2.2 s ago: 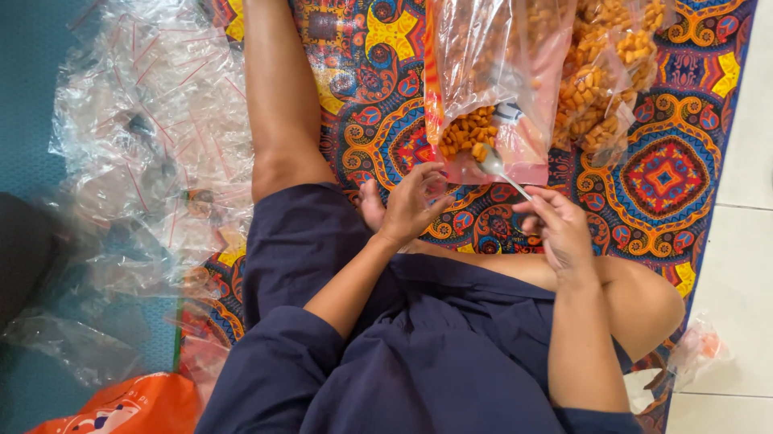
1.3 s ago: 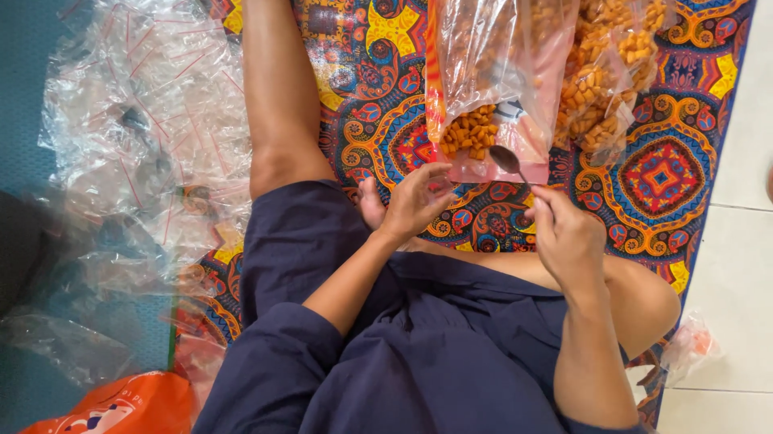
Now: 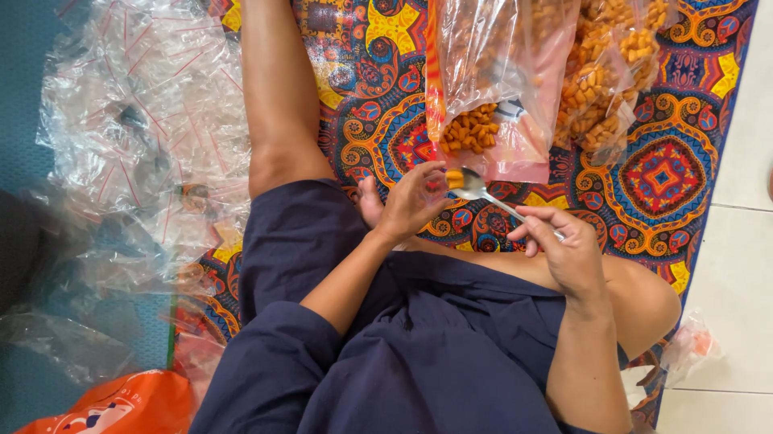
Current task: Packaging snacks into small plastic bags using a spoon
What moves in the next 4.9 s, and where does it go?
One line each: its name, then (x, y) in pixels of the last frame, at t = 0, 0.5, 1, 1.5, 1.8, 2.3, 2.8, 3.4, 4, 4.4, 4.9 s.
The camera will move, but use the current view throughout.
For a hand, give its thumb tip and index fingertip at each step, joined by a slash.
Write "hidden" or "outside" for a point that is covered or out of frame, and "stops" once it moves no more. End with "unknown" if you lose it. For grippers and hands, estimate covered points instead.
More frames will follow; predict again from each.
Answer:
metal spoon: (493, 200) (497, 176) (476, 171) (491, 173) (495, 189) (496, 174) (473, 170) (496, 190) (477, 183) (504, 177) (470, 171)
right hand: (528, 221)/(518, 208) (517, 192)/(507, 184) (497, 185)/(492, 180) (516, 189)/(511, 183) (529, 210)/(522, 198) (519, 197)/(510, 187) (498, 186)/(492, 181) (533, 207)/(525, 197) (511, 201)/(499, 192) (530, 192)/(521, 185) (489, 189)/(484, 181)

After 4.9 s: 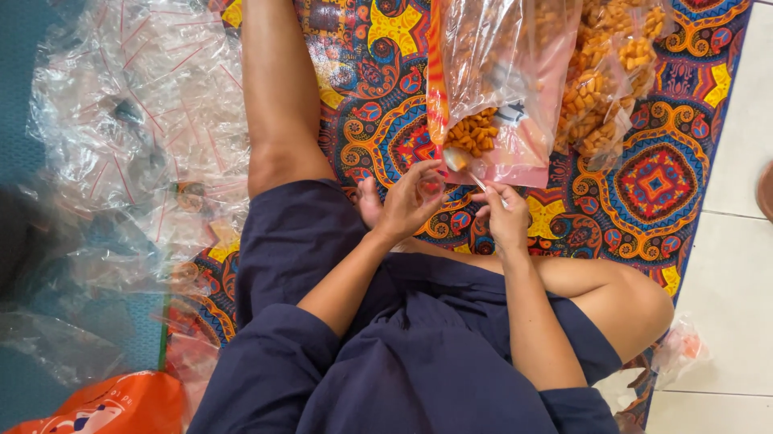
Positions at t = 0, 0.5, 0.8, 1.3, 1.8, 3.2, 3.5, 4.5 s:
metal spoon: (470, 174) (469, 173) (482, 176) (474, 202) (493, 175) (469, 202) (495, 176) (489, 178)
right hand: (488, 191)/(483, 183) (489, 189)/(485, 183) (506, 194)/(501, 186) (499, 227)/(492, 215) (505, 193)/(501, 185) (494, 227)/(486, 214) (515, 202)/(507, 192) (515, 196)/(510, 188)

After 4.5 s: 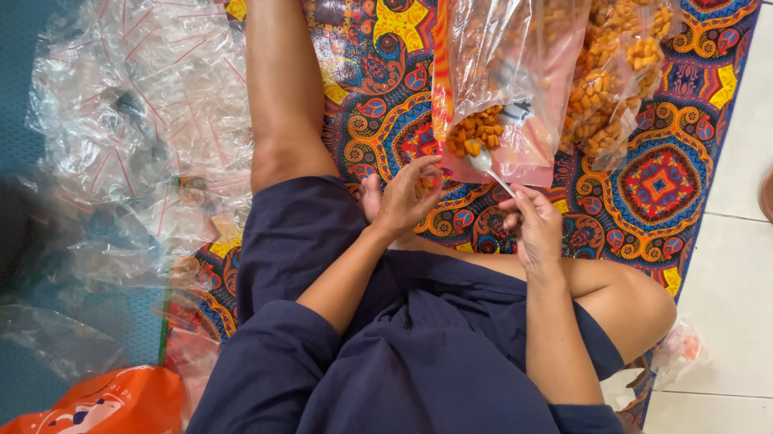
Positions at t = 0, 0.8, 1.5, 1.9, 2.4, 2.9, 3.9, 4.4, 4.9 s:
metal spoon: (493, 175) (500, 182) (474, 167) (495, 184) (504, 175) (472, 166) (499, 193) (506, 154) (511, 154)
small clear zip bag with snacks: (430, 182) (432, 184) (428, 184) (431, 184) (433, 184) (426, 184) (442, 181) (411, 167) (270, 137)
left hand: (446, 191)/(442, 155) (447, 194)/(444, 159) (444, 191)/(442, 157) (446, 192)/(444, 155) (452, 192)/(449, 156) (445, 190)/(441, 156) (456, 194)/(457, 152) (426, 158)/(430, 119) (267, 101)/(277, 60)
right hand: (518, 194)/(514, 186) (522, 208)/(511, 195) (497, 183)/(492, 176) (531, 203)/(523, 193) (529, 199)/(518, 189) (491, 181)/(486, 175) (526, 224)/(516, 209) (512, 182)/(515, 163) (456, 176)/(478, 141)

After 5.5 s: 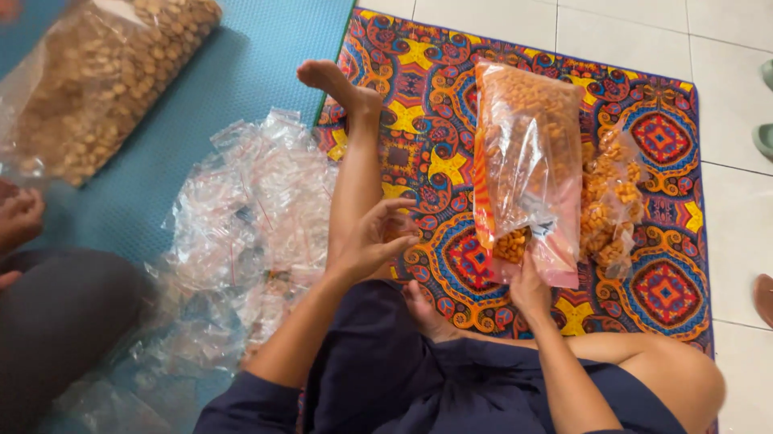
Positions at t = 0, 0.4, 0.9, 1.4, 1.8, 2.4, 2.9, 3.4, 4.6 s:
metal spoon: (546, 260) (552, 260) (528, 252) (513, 272) stops
small clear zip bag with snacks: (396, 235) (517, 279) (551, 290) (612, 331) (687, 382) outside outside (536, 325) (536, 320)
left hand: (418, 242)/(412, 200) (526, 292)/(527, 257) (554, 304)/(559, 273) (617, 335)/(628, 320) (715, 420)/(722, 415) outside outside (531, 321)/(532, 306) (529, 312)/(530, 304)
right hand: (519, 279)/(526, 254) (565, 278)/(553, 254) (541, 282)/(534, 264) (549, 289)/(534, 278) (554, 302)/(547, 303) (547, 336)/(549, 336) (542, 327)/(557, 333) (554, 309)/(551, 313) (542, 314)/(543, 311)

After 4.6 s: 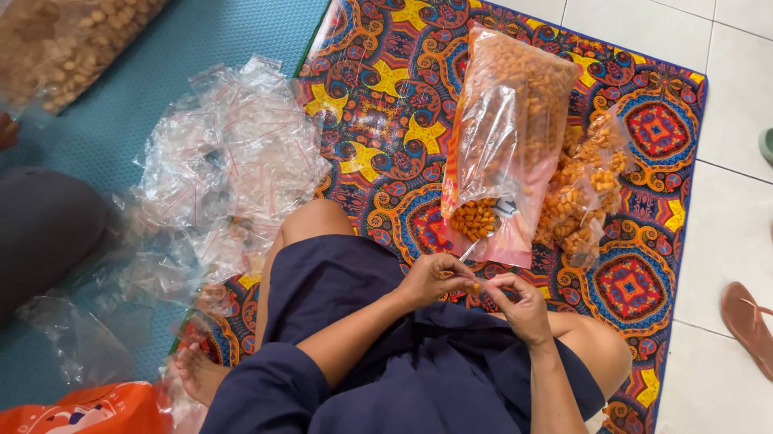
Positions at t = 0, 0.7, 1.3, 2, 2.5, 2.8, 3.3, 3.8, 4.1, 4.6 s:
small clear zip bag with snacks: (471, 289) (471, 289) (474, 294) (572, 230) (570, 201) stops
left hand: (473, 284)/(475, 276) (474, 287)/(475, 275) (473, 297)/(469, 290) (476, 228)/(463, 184) (439, 197)/(449, 177) (424, 192)/(438, 174) (310, 189)/(303, 172) (157, 332)/(183, 339) (189, 349)/(175, 321) (153, 358)/(139, 345)
right hand: (486, 287)/(488, 285) (480, 289)/(482, 287) (477, 294)/(479, 297) (586, 235)/(588, 237) (548, 208)/(573, 195) (511, 225)/(531, 197) (546, 243)/(571, 228) (525, 238)/(542, 222) stops

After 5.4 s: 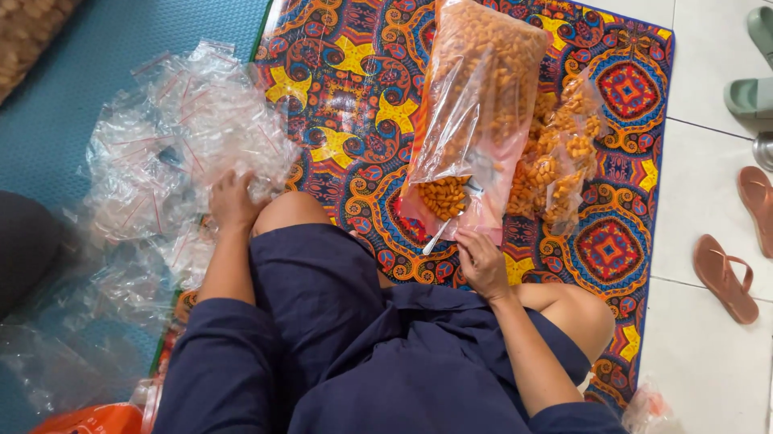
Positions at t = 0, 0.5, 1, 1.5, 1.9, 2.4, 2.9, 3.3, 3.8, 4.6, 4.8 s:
small empty clear zip bag: hidden (340, 195) (406, 218) (418, 226) (413, 223) (413, 234) (423, 234) (423, 238) (416, 248) (413, 239) (412, 237)
left hand: (267, 200)/(251, 171) (337, 204)/(337, 193) (412, 234)/(409, 230) (405, 216)/(404, 217) (423, 240)/(399, 194) (426, 236)/(421, 225) (423, 246)/(425, 223) (426, 243)/(430, 228) (426, 260)/(431, 230) (424, 253)/(420, 229) (422, 253)/(419, 228)
right hand: (457, 244)/(451, 236) (450, 242)/(444, 233) (433, 217)/(420, 208) (418, 256)/(445, 211) (425, 236)/(427, 234) (425, 241)/(422, 236) (430, 239)/(430, 229) (425, 248)/(426, 241) (419, 258)/(423, 256) (421, 244)/(428, 248) (434, 245)/(438, 247)

